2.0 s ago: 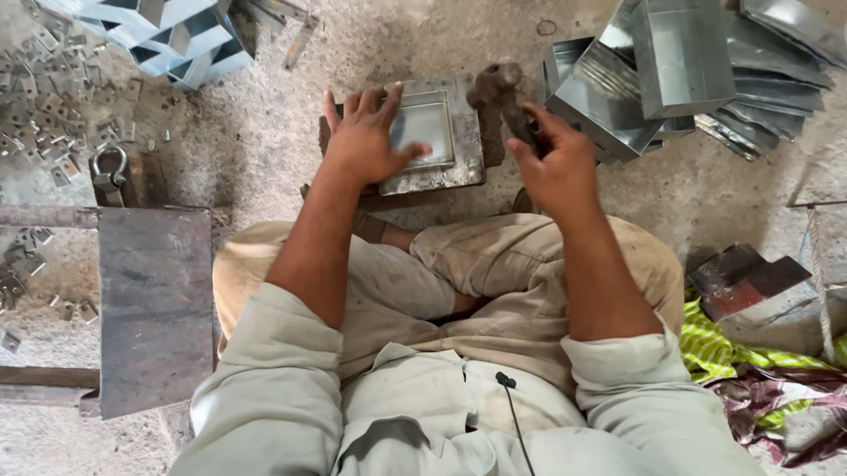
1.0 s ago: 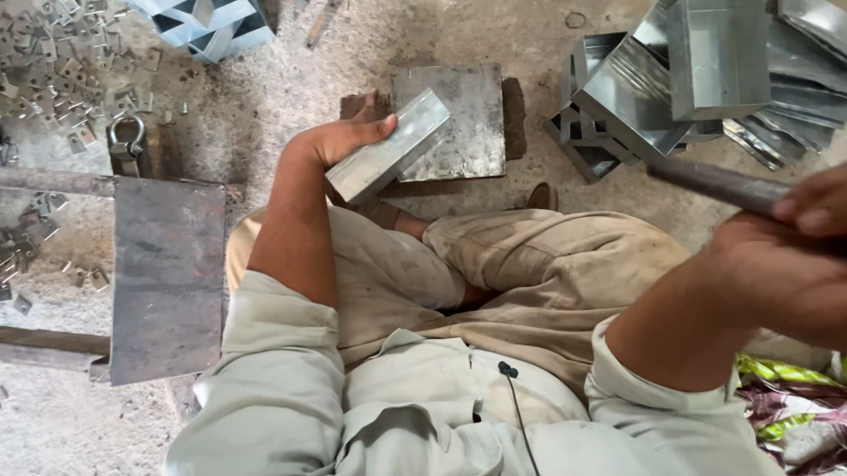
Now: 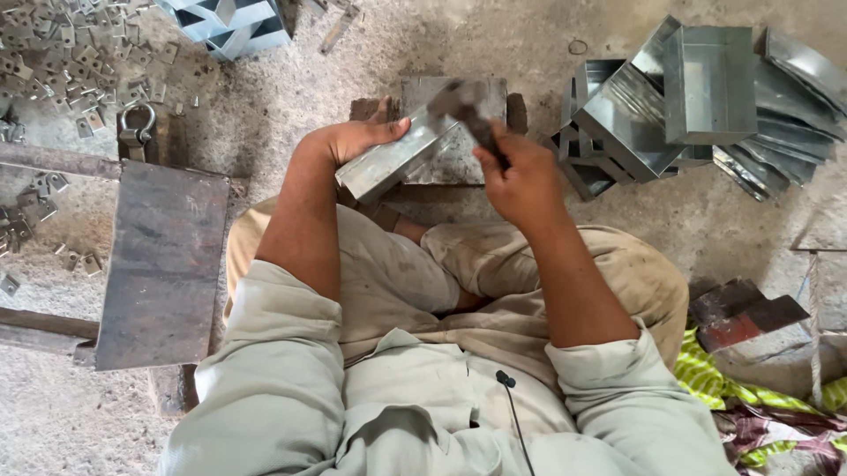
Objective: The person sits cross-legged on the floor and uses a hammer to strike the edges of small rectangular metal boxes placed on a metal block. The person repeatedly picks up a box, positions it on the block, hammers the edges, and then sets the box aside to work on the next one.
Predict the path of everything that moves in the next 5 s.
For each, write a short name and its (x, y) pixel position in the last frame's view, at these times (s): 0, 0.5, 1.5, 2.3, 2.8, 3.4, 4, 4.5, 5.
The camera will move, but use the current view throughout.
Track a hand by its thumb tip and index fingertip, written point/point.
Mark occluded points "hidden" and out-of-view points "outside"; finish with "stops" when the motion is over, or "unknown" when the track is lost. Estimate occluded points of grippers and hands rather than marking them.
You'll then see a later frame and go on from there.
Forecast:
ball-peen hammer: (474, 119) (519, 105) (573, 110) (562, 108) (567, 102) (536, 112) (568, 108) (509, 146) (665, 127)
rectangular sheet-metal box: (394, 149) (401, 157) (399, 132) (422, 124) (423, 123) (422, 120) (436, 133) (427, 121) (401, 145)
left hand: (406, 126)/(378, 102) (421, 147)/(388, 84) (382, 134)/(360, 107) (434, 116)/(445, 104) (433, 111)/(444, 100) (434, 112)/(441, 101) (450, 151)/(433, 79) (424, 171)/(430, 77) (416, 137)/(383, 91)
right hand: (479, 144)/(494, 113) (514, 136)/(522, 113) (552, 124)/(554, 123) (553, 160)/(550, 156) (561, 150)/(579, 118) (531, 157)/(543, 123) (560, 145)/(571, 125) (517, 168)/(532, 154) (615, 169)/(611, 142)

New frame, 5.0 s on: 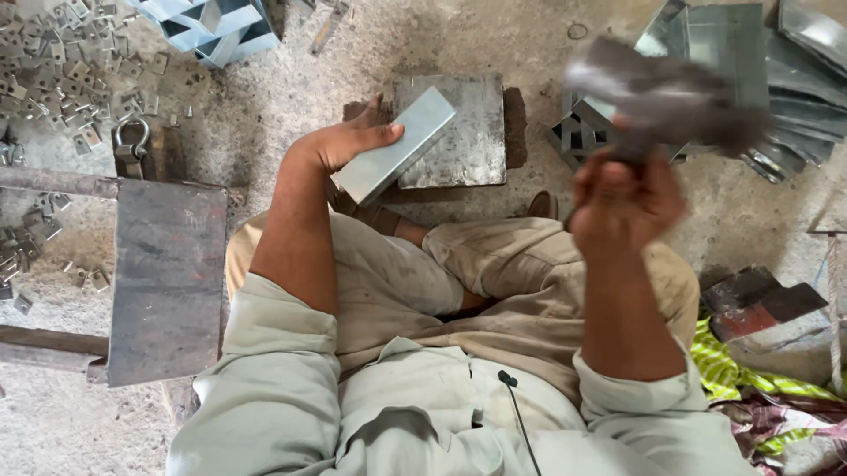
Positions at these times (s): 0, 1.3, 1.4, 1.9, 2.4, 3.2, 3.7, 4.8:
ball-peen hammer: (648, 116) (471, 126) (479, 138) (473, 135) (487, 131) (520, 141) (700, 182) (533, 110)
rectangular sheet-metal box: (394, 145) (234, 136) stops
rectangular sheet-metal box: (725, 46) (725, 46) (725, 46) (711, 69) (433, 85) (437, 108) (434, 118) (431, 117)
left hand: (405, 138)/(372, 93) (609, 154)/(618, 110) (659, 156)/(674, 106) (680, 113)/(689, 103) (489, 117)/(476, 105) (426, 107)/(443, 79) (434, 114)/(444, 95) (434, 113)/(444, 91)
right hand: (599, 162)/(595, 134) (469, 180)/(488, 170) (467, 178)/(485, 167) (464, 186)/(474, 170) (482, 159)/(495, 148) (507, 162)/(510, 165) (777, 152)/(815, 127) (547, 147)/(561, 120)

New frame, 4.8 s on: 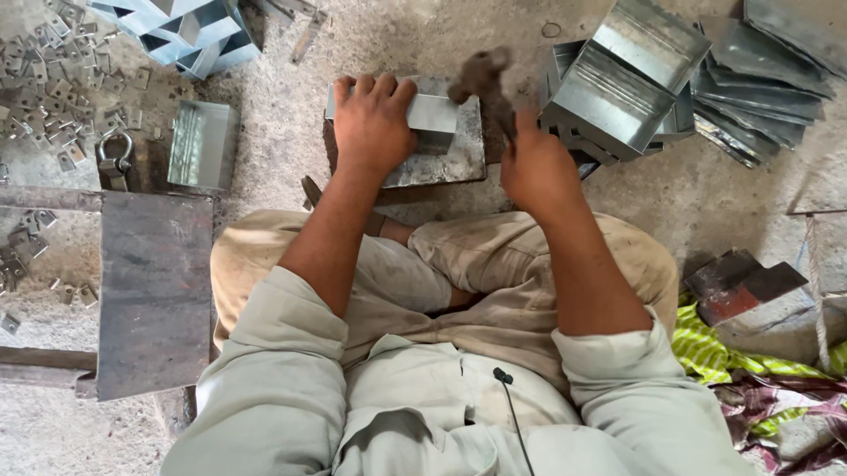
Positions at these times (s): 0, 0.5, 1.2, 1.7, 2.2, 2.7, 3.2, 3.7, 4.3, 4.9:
ball-peen hammer: (496, 103) (619, 97) (744, 151) (518, 96) (561, 91) (714, 144) (507, 114) (500, 119) (496, 115) (634, 109)
rectangular sheet-metal box: (397, 116) (411, 135) (394, 153) (390, 145) (404, 111) (389, 114) (402, 120) (403, 118) (398, 122) (423, 136)
left hand: (399, 112)/(408, 89) (416, 176)/(402, 82) (396, 160)/(367, 85) (397, 156)/(362, 92) (374, 112)/(319, 103) (403, 109)/(411, 89) (424, 109)/(426, 99) (425, 109)/(427, 100) (418, 114)/(423, 101) (427, 190)/(407, 89)
right hand: (512, 139)/(524, 112) (569, 129)/(583, 125) (640, 143)/(671, 138) (517, 142)/(520, 135) (540, 130)/(545, 126) (656, 131)/(680, 120) (532, 154)/(537, 131) (529, 152)/(530, 137) (510, 159)/(510, 139) (611, 153)/(593, 153)

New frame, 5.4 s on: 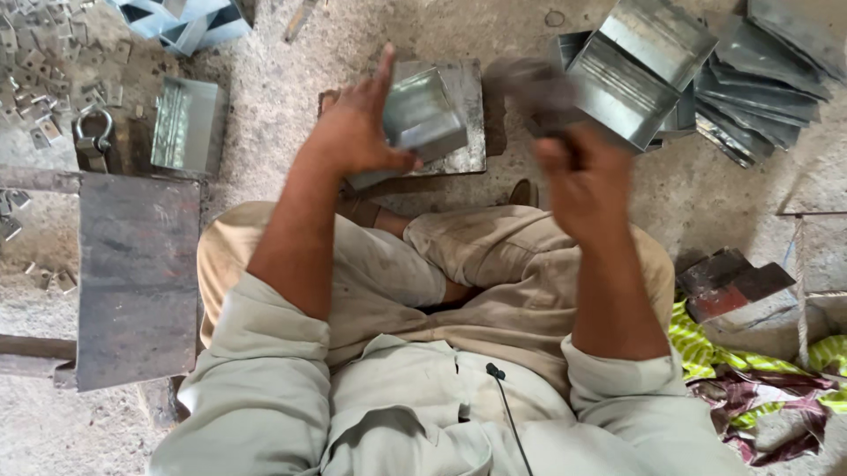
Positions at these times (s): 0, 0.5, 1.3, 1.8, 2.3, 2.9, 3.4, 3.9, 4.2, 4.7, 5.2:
ball-peen hammer: (545, 106) (492, 104) (500, 128) (471, 110) (479, 156) (486, 135) (497, 136) (537, 111) (542, 100) (585, 71) (496, 129)
rectangular sheet-metal box: (413, 122) (385, 138) (237, 102) (255, 92) stops
rectangular sheet-metal box: (622, 90) (622, 90) (622, 90) (647, 82) (663, 54) (408, 2) (372, 24) (332, 36) (366, 49) (416, 107) (417, 99)
left hand: (411, 166)/(383, 55) (399, 125)/(360, 76) (329, 76)/(290, 35) (608, 117)/(630, 89) (586, 26)/(586, 27) outside outside/(343, 14) (305, 24)/(312, 51) (365, 63)/(357, 77) (432, 173)/(427, 79) (417, 157)/(411, 60)
right hand: (548, 148)/(551, 153) (521, 122)/(522, 134) (479, 154)/(498, 165) (475, 159)/(492, 129) (464, 165)/(478, 151) (476, 172)/(497, 163) (487, 160)/(503, 160) (523, 118)/(526, 133) (537, 105)/(532, 125) (568, 97)/(570, 106) (511, 151)/(517, 134)

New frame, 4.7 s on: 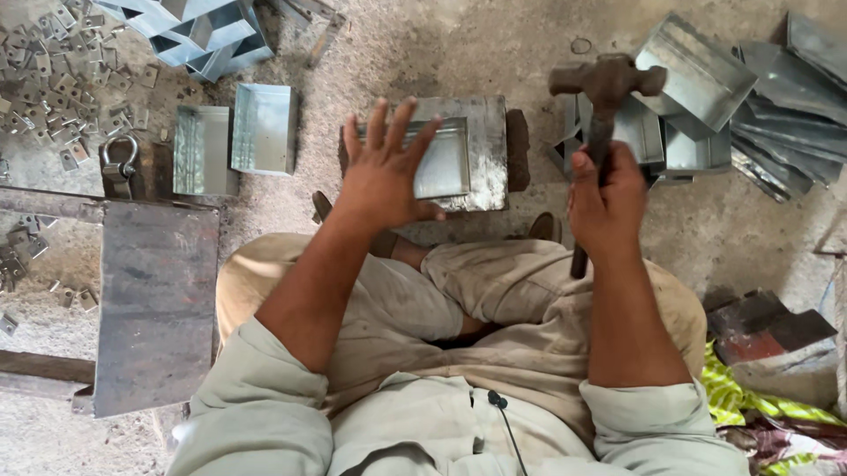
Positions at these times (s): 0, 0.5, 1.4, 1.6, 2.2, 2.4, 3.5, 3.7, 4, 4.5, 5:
ball-peen hammer: (600, 126) (504, 181) (532, 157) (549, 150) (552, 123) (745, 176) (540, 146) (535, 145) (542, 145) (606, 121) (798, 273)
rectangular sheet-metal box: (421, 159) (420, 147) (417, 158) (412, 131) (412, 134) (410, 132) (432, 145) (425, 142) (403, 153) (400, 163) (418, 142)
left hand: (437, 218)/(434, 124) (422, 201)/(418, 104) (416, 128)/(420, 111) (413, 128)/(428, 110) (419, 120)/(430, 106) (420, 120)/(430, 108) (454, 150)/(413, 92) (457, 148)/(413, 92) (374, 172)/(339, 90) (403, 127)/(409, 119) (433, 132)/(448, 121)
right hand: (581, 152)/(583, 159) (519, 204)/(526, 186) (532, 189)/(540, 182) (553, 184)/(567, 167) (555, 164)/(562, 148) (757, 169)/(734, 148) (532, 163)/(530, 167) (525, 166)/(525, 172) (531, 166)/(529, 167) (583, 158)/(588, 139) (838, 249)/(818, 230)

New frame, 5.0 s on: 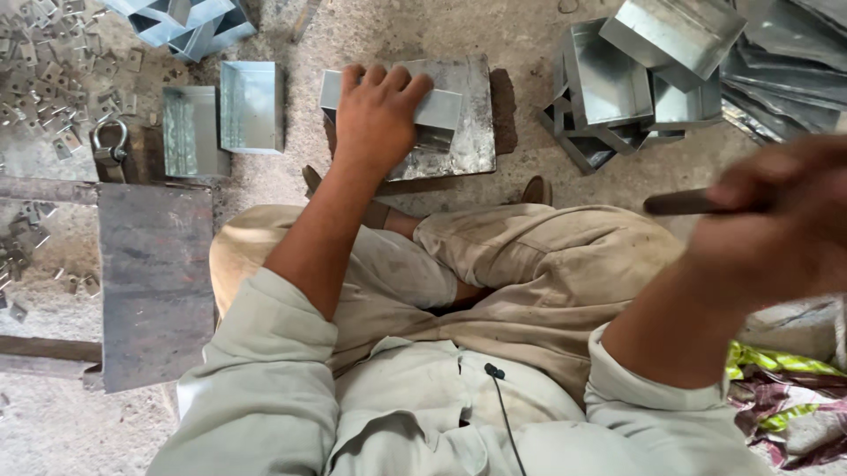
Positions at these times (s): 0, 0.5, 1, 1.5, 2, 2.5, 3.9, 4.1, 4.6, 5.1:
ball-peen hammer: (754, 198) (595, 78) (520, 99) (562, 95) (749, 176) (500, 106) (784, 197) (750, 88) (526, 87) (514, 86)
rectangular sheet-metal box: (393, 110) (389, 109) (385, 120) (411, 123) (392, 150) (388, 144) (427, 62) (426, 60) (443, 51) (450, 43)
left hand: (407, 99)/(422, 87) (404, 106)/(417, 87) (397, 111)/(407, 84) (417, 175)/(413, 73) (408, 139)/(372, 79) (400, 123)/(368, 88) (454, 130)/(380, 40) (455, 128)/(378, 35) (462, 125)/(389, 31) (469, 118)/(396, 21)
right hand: (788, 169)/(773, 155) (576, 119)/(589, 87) (516, 131)/(524, 123) (547, 134)/(550, 121) (769, 180)/(744, 163) (506, 142)/(515, 120) outside/(832, 157) (681, 137)/(690, 103) (525, 133)/(539, 100) (507, 130)/(519, 109)

